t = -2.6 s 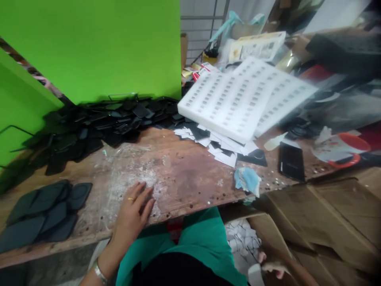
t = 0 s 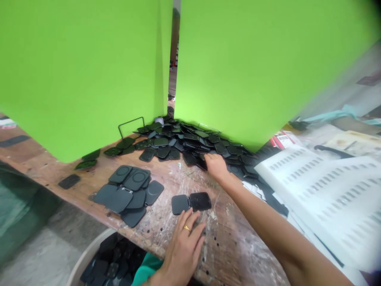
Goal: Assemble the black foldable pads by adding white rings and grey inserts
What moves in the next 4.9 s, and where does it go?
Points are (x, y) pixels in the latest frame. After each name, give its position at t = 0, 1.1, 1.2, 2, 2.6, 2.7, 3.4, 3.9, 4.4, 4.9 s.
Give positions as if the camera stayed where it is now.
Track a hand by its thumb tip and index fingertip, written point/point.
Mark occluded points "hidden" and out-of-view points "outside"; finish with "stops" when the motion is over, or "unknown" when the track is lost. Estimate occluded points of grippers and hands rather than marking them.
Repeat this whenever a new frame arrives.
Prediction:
black foldable pad: (191, 203) (196, 225) (196, 227) (196, 222) (195, 219) stops
black foldable pad: (204, 161) (227, 229) (223, 232) (212, 238) stops
black foldable pad: hidden (202, 167) (202, 167) (202, 167) (207, 176) (214, 184) (269, 243) (229, 242) (232, 246) (231, 245)
left hand: (197, 234)/(205, 223) (195, 241)/(195, 220) (194, 240)/(195, 220) (198, 245)/(206, 225) (210, 261)/(218, 237) (210, 260)/(219, 237) (207, 243)/(212, 225) (206, 246)/(213, 227) stops
right hand: (208, 161)/(204, 160) (233, 251)/(236, 232) (228, 256)/(231, 236) (208, 224)/(206, 217) (210, 184)/(202, 176) (218, 196)/(208, 186) (276, 243)/(274, 220) (238, 234)/(235, 223) (236, 238)/(232, 226) (232, 246)/(224, 230)

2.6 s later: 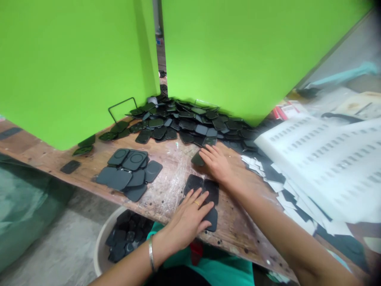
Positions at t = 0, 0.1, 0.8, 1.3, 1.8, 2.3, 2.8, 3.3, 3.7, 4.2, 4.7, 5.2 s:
black foldable pad: (204, 153) (210, 159) (261, 206) (226, 208) (228, 211) (227, 210) (216, 178) (219, 180) (219, 180) (219, 180) (218, 178) (237, 173)
black foldable pad: hidden hidden hidden hidden hidden hidden (191, 136) (197, 140) (247, 191) (233, 212) stops
left hand: (208, 224)/(215, 204) (207, 223)/(215, 204) (204, 211)/(209, 195) (203, 213)/(210, 197) (204, 215)/(210, 198) (204, 214)/(210, 198) (203, 216)/(209, 199) (202, 215)/(209, 199) (204, 213)/(209, 198) (202, 211)/(209, 197) (229, 240)/(234, 214) (229, 242)/(234, 217)
right hand: (207, 160)/(199, 153) (215, 170)/(204, 162) (267, 205)/(268, 186) (233, 201)/(231, 193) (232, 204)/(228, 195) (228, 211)/(221, 199) (212, 180)/(213, 185) (203, 143)/(201, 143) (255, 208)/(249, 200) (222, 243)/(218, 229) (229, 182)/(212, 172) (237, 177)/(235, 173)

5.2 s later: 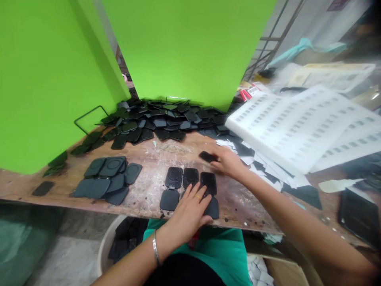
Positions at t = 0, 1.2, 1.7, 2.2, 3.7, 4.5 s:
black foldable pad: (210, 158) (227, 195) (240, 191) (238, 207) (233, 226) (244, 231)
light blue cloth: (295, 216) (295, 216) (295, 216) (289, 203) (231, 208) (299, 210)
left hand: (210, 219)/(212, 196) (205, 216)/(211, 196) (227, 192)/(229, 195) (262, 219)/(246, 208) (252, 234)/(243, 208) (250, 213)/(250, 231)
right hand: (210, 161)/(208, 158) (220, 201)/(227, 172) (252, 219)/(246, 198) (291, 204)/(277, 196) (231, 213)/(221, 198) (251, 207)/(237, 197)

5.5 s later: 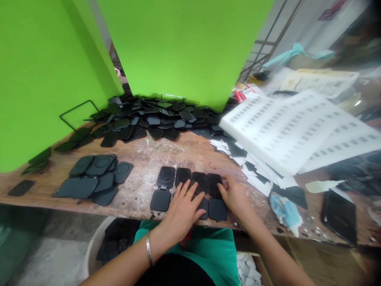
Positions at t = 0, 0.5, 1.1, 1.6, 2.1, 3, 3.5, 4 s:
black foldable pad: hidden hidden (163, 137) (205, 186) (220, 212) (242, 233) (244, 194) (238, 198)
light blue cloth: (286, 212) (286, 212) (286, 212) (286, 212) (278, 201) (284, 211) stops
left hand: (202, 211)/(204, 194) (196, 210)/(199, 189) (171, 196)/(176, 184) (185, 183)/(186, 172) (232, 220)/(227, 202) (245, 238)/(247, 226) (223, 209)/(226, 201) (218, 211)/(223, 196)
right hand: (221, 183)/(219, 179) (200, 158)/(199, 160) (182, 140)/(177, 139) (215, 165)/(212, 169) (278, 205)/(274, 198) (258, 211)/(247, 200) (250, 179)/(247, 177) (237, 187)/(232, 181)

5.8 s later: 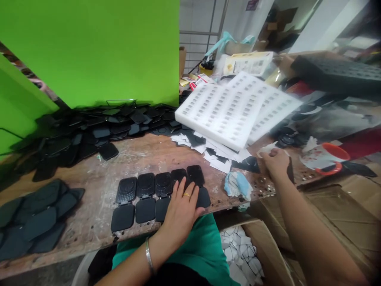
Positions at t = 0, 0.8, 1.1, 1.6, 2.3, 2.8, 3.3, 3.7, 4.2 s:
small white glue bottle: (267, 149) (209, 163) (205, 162) (202, 161) (203, 161) (202, 168) (197, 159) (211, 164) (187, 163)
left hand: (201, 207)/(200, 188) (205, 208)/(200, 189) (206, 209)/(200, 190) (206, 209)/(200, 189) (206, 208)/(200, 189) (205, 207)/(200, 188) (206, 208)/(200, 189) (207, 208)/(199, 187) (183, 205)/(179, 189)
right hand: (262, 151)/(268, 150) (212, 166)/(215, 160) (208, 158)/(211, 160) (204, 157)/(208, 159) (204, 160)/(208, 160) (200, 168)/(206, 169) (196, 158)/(202, 160) (214, 153)/(218, 159) (189, 159)/(194, 161)

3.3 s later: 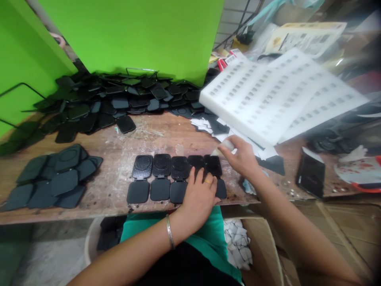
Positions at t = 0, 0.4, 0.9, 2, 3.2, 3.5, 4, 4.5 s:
small white glue bottle: (224, 147) (238, 154) (212, 149) (201, 148) (190, 149) (188, 159) (186, 148) (183, 147)
left hand: (220, 198)/(216, 178) (222, 198)/(217, 176) (197, 191)/(194, 174) (197, 190)/(194, 174) (181, 193)/(177, 177) (181, 194)/(177, 177) (181, 194)/(177, 177) (165, 191)/(162, 176)
right hand: (220, 146)/(226, 148) (243, 144)/(244, 150) (212, 145)/(216, 148) (198, 146)/(205, 147) (187, 146)/(197, 150) (184, 157)/(193, 160) (183, 146)/(191, 150) (180, 143)/(186, 146)

